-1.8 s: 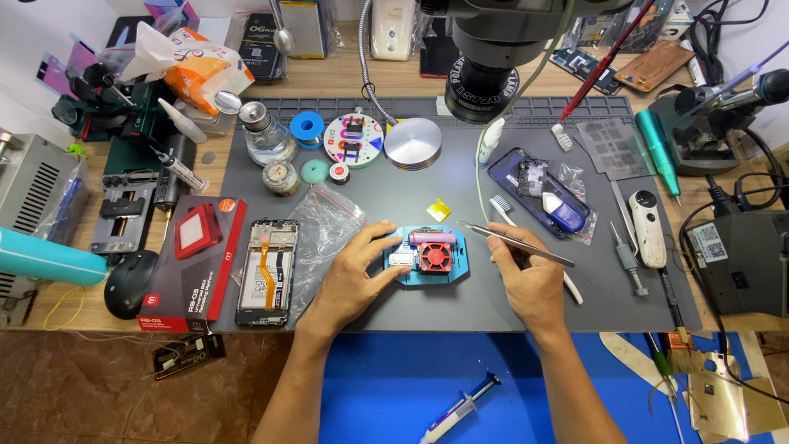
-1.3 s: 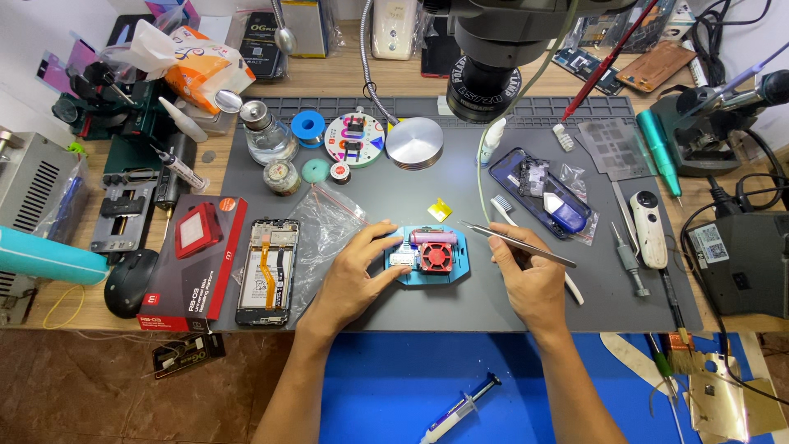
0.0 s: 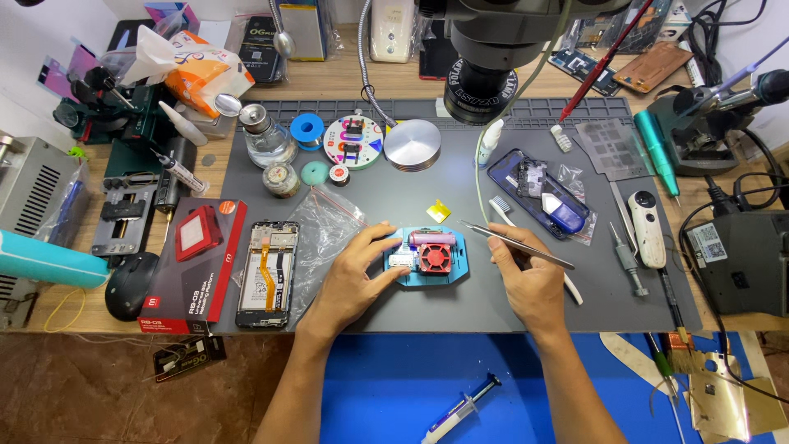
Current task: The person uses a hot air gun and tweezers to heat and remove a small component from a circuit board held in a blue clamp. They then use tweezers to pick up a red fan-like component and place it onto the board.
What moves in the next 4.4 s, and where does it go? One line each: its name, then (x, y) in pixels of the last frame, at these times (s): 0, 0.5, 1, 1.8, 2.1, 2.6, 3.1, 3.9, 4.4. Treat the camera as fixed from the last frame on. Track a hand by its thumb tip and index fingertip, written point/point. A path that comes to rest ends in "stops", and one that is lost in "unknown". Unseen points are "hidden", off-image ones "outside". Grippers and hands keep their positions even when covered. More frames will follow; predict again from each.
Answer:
metal tweezers: (519, 245) (518, 246) (517, 246) (523, 248) (481, 256) (458, 251) (449, 234) (465, 211) (459, 205)
red fan module with pink battery: (433, 254) (433, 254) (433, 254) (433, 254) (433, 254) (430, 253) (431, 251) (438, 224) (430, 202)
right hand: (491, 238)/(490, 228) (490, 237)/(487, 226) (492, 238)/(489, 227) (512, 241)/(492, 223) (436, 279)/(451, 253) (420, 285)/(426, 241) (424, 280)/(420, 234) (426, 250)/(437, 208) (425, 222)/(434, 198)

